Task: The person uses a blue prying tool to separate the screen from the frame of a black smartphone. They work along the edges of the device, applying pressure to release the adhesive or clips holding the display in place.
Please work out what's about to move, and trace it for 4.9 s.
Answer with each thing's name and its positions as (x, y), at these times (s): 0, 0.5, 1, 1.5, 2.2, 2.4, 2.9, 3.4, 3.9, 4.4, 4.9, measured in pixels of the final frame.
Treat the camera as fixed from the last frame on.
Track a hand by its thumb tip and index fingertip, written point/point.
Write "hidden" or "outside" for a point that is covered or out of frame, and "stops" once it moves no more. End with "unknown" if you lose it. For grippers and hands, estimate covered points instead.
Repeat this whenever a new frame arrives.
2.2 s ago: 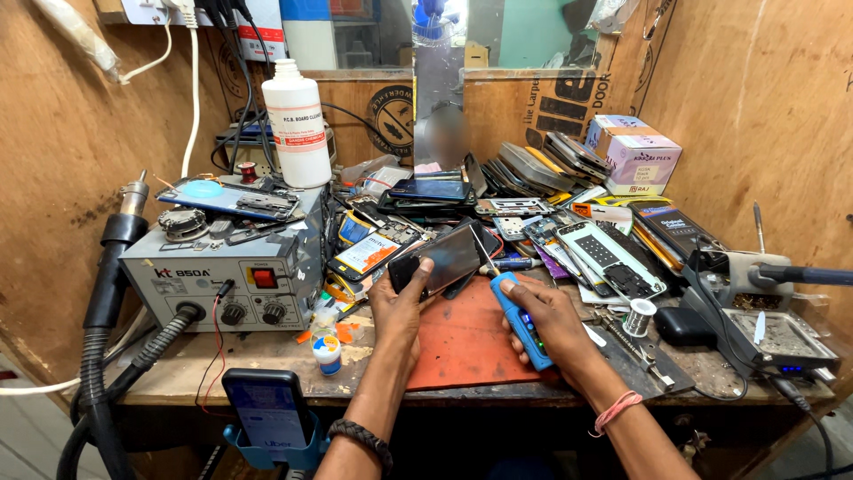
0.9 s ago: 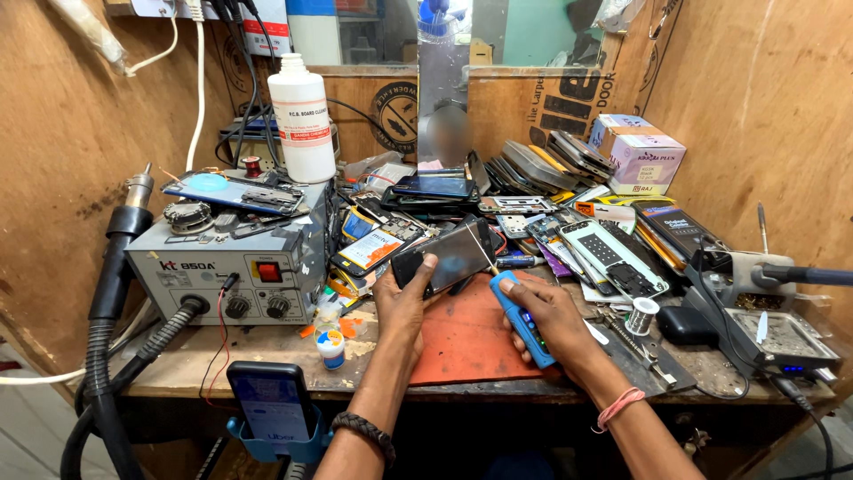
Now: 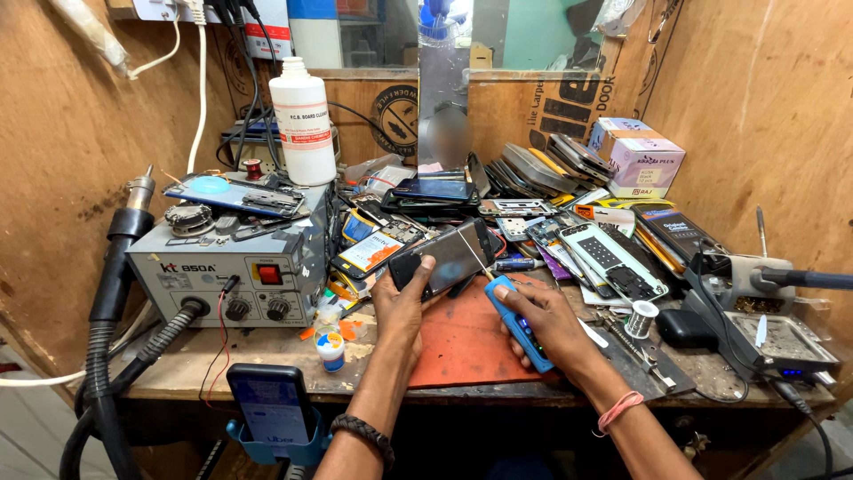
right hand: (501, 290)/(504, 318) (502, 289)/(504, 319) (498, 293)/(501, 320) (500, 292)/(503, 321) (500, 292)/(500, 317) (501, 291)/(493, 300) (500, 292)/(498, 316) (494, 297)/(497, 322) (491, 297)/(493, 319) (488, 301)/(482, 297) (492, 297)/(491, 313)

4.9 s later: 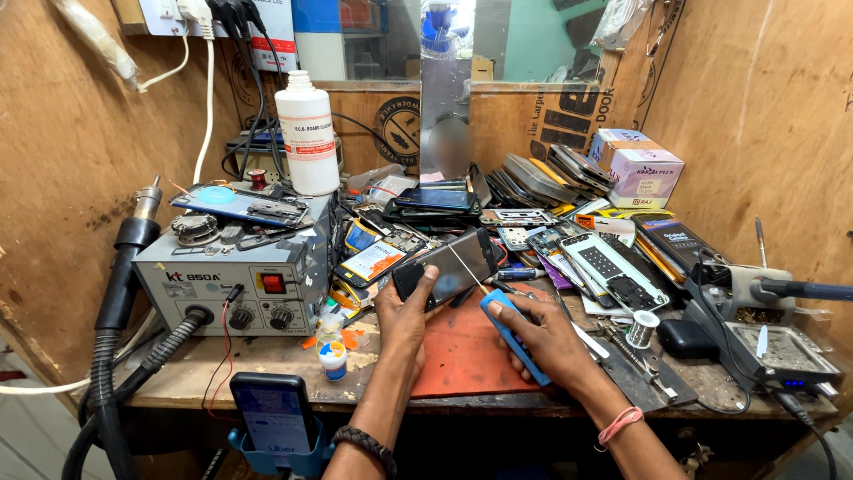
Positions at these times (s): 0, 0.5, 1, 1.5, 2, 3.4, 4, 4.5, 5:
left hand: (434, 270)/(423, 260) (434, 269)/(420, 257) (435, 268)/(425, 258) (434, 268)/(422, 256) (436, 269)/(428, 259) (440, 270)/(430, 258) (442, 270)/(438, 266) stops
right hand: (492, 308)/(492, 324) (493, 308)/(489, 318) (491, 308)/(487, 321) (486, 313)/(478, 307) (484, 313)/(478, 305) (477, 322)/(473, 313) (474, 325)/(473, 311) stops

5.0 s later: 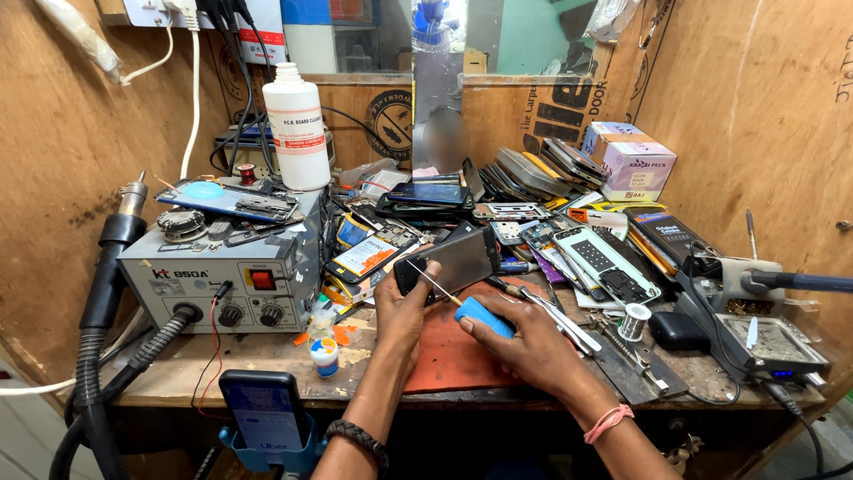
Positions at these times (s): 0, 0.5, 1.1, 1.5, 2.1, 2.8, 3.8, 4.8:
blue prying tool with metal rod: (493, 331) (492, 330) (491, 330) (516, 326) (516, 326) (503, 290) (498, 295) (496, 297)
left hand: (436, 266)/(432, 262) (437, 266)/(432, 257) (436, 265)/(431, 258) (420, 262)/(419, 260) (418, 261)/(410, 257) (454, 262)/(447, 241) stops
right hand: (464, 325)/(464, 309) (461, 327)/(462, 308) (461, 328)/(464, 305) (499, 300)/(488, 291) (506, 298)/(499, 313) (492, 270)/(487, 275) (479, 278)/(484, 274) (475, 281)/(490, 269)

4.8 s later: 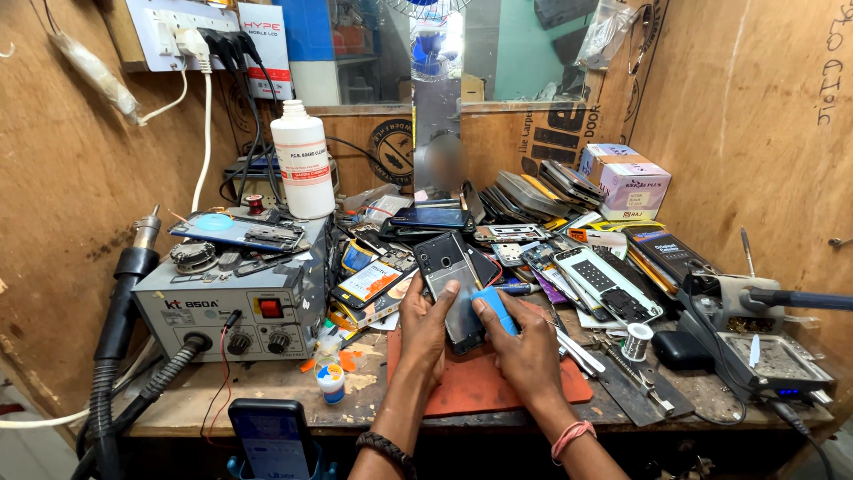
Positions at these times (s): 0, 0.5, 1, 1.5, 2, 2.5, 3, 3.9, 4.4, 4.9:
right hand: (477, 305)/(491, 292) (478, 306)/(488, 293) (477, 307)/(488, 294) (473, 309)/(488, 292) (468, 311)/(485, 284) (481, 304)/(491, 287) (477, 312)/(491, 290) (473, 315)/(489, 294) (468, 319)/(481, 293) (465, 318)/(479, 290)

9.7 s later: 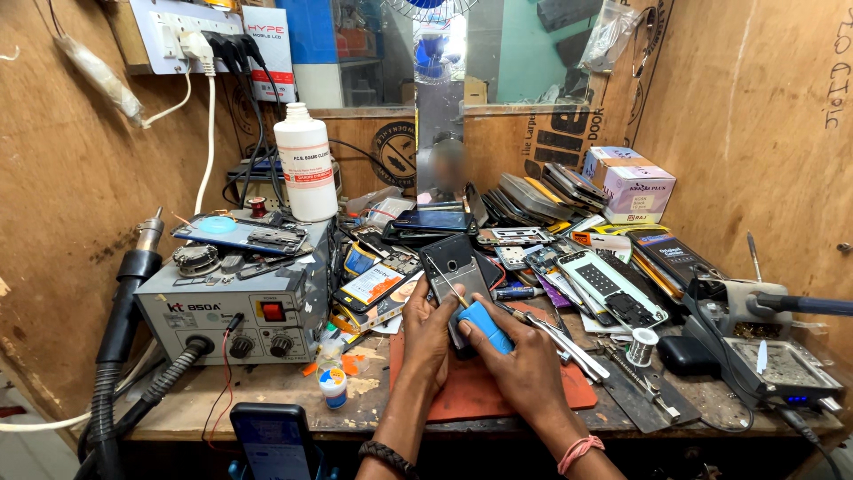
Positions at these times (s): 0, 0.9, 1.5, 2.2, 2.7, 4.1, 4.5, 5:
black smartphone with silver battery: (458, 293) (461, 299) (502, 299) (479, 284) (446, 288) (451, 310) stops
blue prying tool with metal rod: (485, 331) (518, 329) (553, 322) (531, 326) (528, 328) (485, 347) (505, 344) (506, 340)
left hand: (460, 287)/(452, 266) (462, 286)/(454, 267) (502, 310)/(485, 291) (458, 293)/(456, 288) (432, 301)/(399, 297) (403, 291)/(416, 288) (372, 294)/(385, 291) (377, 297)/(384, 292)
right hand: (465, 330)/(480, 298) (502, 302)/(502, 314) (521, 308)/(541, 291) (503, 308)/(517, 305) (510, 306)/(510, 307) (466, 355)/(478, 316) (482, 353)/(497, 317) (485, 345)/(502, 312)

